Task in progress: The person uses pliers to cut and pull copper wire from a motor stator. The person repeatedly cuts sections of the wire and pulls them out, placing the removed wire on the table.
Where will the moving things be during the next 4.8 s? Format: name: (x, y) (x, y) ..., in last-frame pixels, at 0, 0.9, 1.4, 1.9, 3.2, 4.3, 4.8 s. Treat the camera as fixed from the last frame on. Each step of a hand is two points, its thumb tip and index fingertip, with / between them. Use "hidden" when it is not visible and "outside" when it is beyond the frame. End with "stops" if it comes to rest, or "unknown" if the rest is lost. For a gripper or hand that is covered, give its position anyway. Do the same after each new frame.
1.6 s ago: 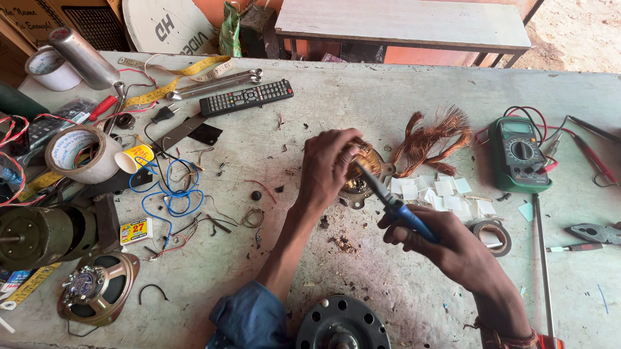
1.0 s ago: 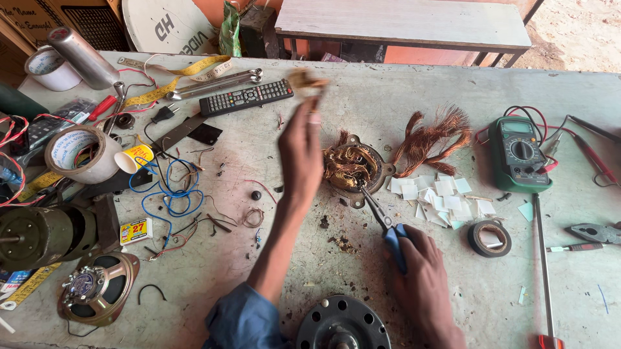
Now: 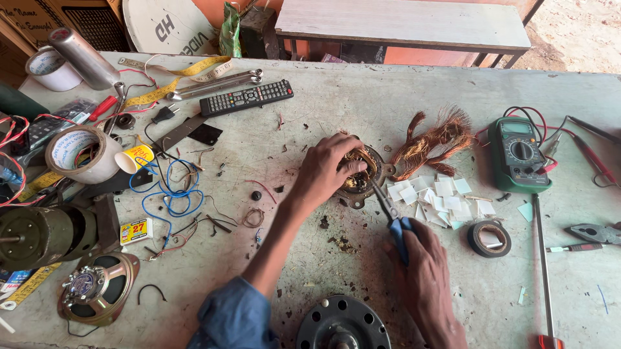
blue-handled long-nose pliers: (396, 222) (393, 218) (388, 219) (389, 218) (408, 223) (390, 215) (386, 217)
left hand: (369, 168)/(361, 146) (369, 163)/(358, 151) (359, 159)/(350, 150) (364, 160)/(355, 152) (363, 155)/(352, 147) (363, 161)/(355, 149) (368, 166)/(358, 152)
right hand: (388, 245)/(398, 232) (386, 237)/(399, 248) (404, 231)/(385, 245) (409, 227)/(386, 235) (404, 252)/(418, 235) (383, 240)/(394, 227) (385, 239)/(390, 251)

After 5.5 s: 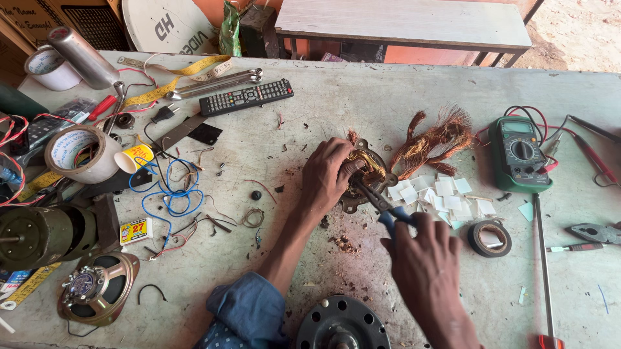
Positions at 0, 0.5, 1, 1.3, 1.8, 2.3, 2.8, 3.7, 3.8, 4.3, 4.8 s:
blue-handled long-nose pliers: (389, 213) (384, 214) (389, 202) (394, 207) (387, 220) (393, 219) (405, 223) (409, 225) (412, 225) (392, 224) (395, 220)
round metal motor stator: (362, 177) (362, 175) (361, 178) (361, 176) (361, 176) (361, 176) (360, 183) (359, 190) stops
long twisted golden copper wire bundle: hidden hidden (354, 163) (323, 131) (215, 119) (271, 127) stops
left hand: (362, 161)/(353, 148) (358, 156)/(352, 148) (352, 172)/(354, 149) (329, 135)/(333, 132) (226, 125)/(213, 117) (355, 179)/(356, 144) (352, 167)/(371, 158) (349, 173)/(371, 171) (350, 173)/(372, 171) (355, 170)/(373, 171) (351, 171)/(368, 168)
right hand: (378, 242)/(392, 241) (408, 218)/(401, 235) (388, 221)/(392, 215) (387, 229)/(390, 222) (380, 242)/(390, 230) (386, 241)/(393, 230) (411, 239)/(395, 241) (410, 255)/(424, 236) (412, 255)/(425, 238) (402, 238)/(395, 251) (402, 254)/(408, 256)

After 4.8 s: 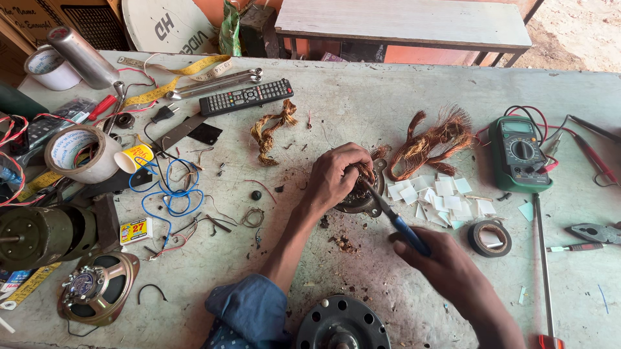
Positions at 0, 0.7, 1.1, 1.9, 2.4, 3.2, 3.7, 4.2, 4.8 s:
blue-handled long-nose pliers: (395, 219) (398, 221) (393, 201) (400, 214) (399, 218) (405, 218) (402, 224) (406, 219) (407, 214)
reddish copper wire clump: (367, 172) (371, 175) (368, 166) (373, 170) stops
left hand: (351, 170)/(368, 168) (355, 169)/(374, 166) (366, 172)/(372, 160) (362, 173)/(372, 159) (365, 173)/(376, 162) (370, 174)/(377, 161) (368, 175)/(376, 162) (372, 176)/(377, 163) (375, 175)/(381, 157)
right hand: (401, 254)/(407, 255) (425, 227)/(423, 243) (416, 231)/(389, 234) (400, 239)/(413, 238) (414, 236)/(392, 241) (405, 246)/(415, 233) (416, 248)/(395, 247) (406, 244)/(417, 248) (412, 241)/(408, 237)

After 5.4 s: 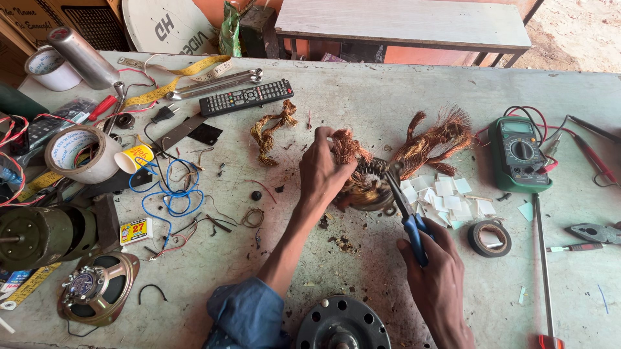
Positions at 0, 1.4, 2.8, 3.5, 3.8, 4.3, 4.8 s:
blue-handled long-nose pliers: (409, 219) (421, 219) (453, 252) (420, 217) (425, 220) (429, 231) (391, 230)
reddish copper wire clump: (347, 147) (374, 164) (366, 163) (355, 160) hidden hidden hidden
left hand: (355, 158)/(336, 134) (364, 185)/(363, 146) (339, 174)/(353, 161) (358, 191)/(356, 176) (368, 190)/(356, 181) (368, 182)/(362, 178) (372, 182)/(358, 176)
right hand: (401, 244)/(411, 229) (412, 244)/(431, 221) (384, 207)/(377, 187) (398, 247)/(434, 218) (419, 233)/(437, 232) (427, 249)/(411, 238) (415, 239)/(393, 248)

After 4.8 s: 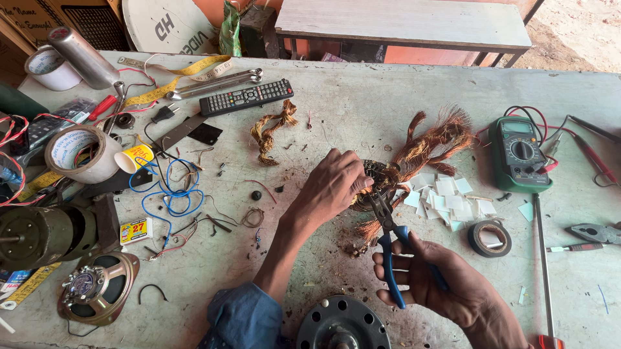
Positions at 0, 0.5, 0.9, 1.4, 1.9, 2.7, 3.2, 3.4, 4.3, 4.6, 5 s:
blue-handled long-nose pliers: (391, 230) (393, 229) (396, 198) (416, 221) (393, 232) (395, 212) (392, 208) (388, 203) (405, 205) (422, 202) (406, 204)
reddish copper wire clump: hidden hidden (365, 164) (355, 145) (364, 186) (364, 171) (362, 166) (362, 166) (307, 147) (281, 144) (319, 158)
left hand: (372, 182)/(358, 176) (368, 174)/(376, 159) (360, 156)/(381, 166) (356, 166)/(359, 167) (365, 208)/(361, 191) (368, 195)/(363, 181) (366, 186)/(366, 175) (366, 186)/(367, 176) (317, 156)/(303, 138) (309, 150)/(286, 133) (336, 172)/(319, 150)
right hand: (415, 239)/(393, 248) (389, 241)/(396, 263) (394, 219)/(406, 210) (410, 243)/(407, 239) (421, 240)/(396, 253) (405, 213)/(389, 225) (387, 227)/(394, 227) (405, 204)/(390, 215) (393, 220)/(400, 218) (407, 216)/(416, 213) (395, 221)/(407, 214)

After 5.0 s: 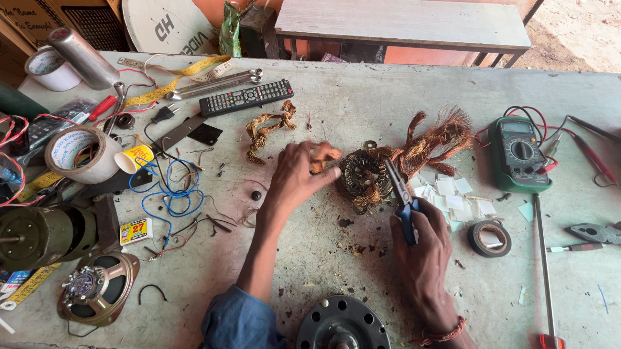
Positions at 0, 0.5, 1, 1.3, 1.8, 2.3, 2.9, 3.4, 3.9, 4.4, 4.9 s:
blue-handled long-nose pliers: (407, 204) (405, 204) (400, 204) (400, 204) (404, 204) (404, 204) (404, 204) (404, 204) (410, 202) (415, 201) (397, 213)
round metal motor stator: (366, 174) (368, 172) (369, 171) (369, 171) (369, 171) (369, 171) (369, 171) (371, 169) (371, 171) (372, 172) (375, 164)
left hand: (336, 171)/(320, 150) (394, 210)/(366, 188) (370, 183)/(367, 184) (365, 182)/(369, 179) (372, 179)/(372, 177) (379, 176)/(375, 175) (380, 175)/(378, 175) (379, 178)/(379, 173) (377, 171)/(373, 169) (384, 194)/(376, 173) (367, 161)/(367, 165)
right hand: (395, 221)/(407, 213) (394, 221)/(408, 210) (387, 222)/(406, 209) (385, 231)/(401, 211) (338, 311)/(312, 309) (335, 310)/(309, 306) (424, 214)/(397, 229) (392, 195)/(396, 188) (382, 205)/(385, 177) (408, 215)/(426, 198) (398, 230)/(410, 209)

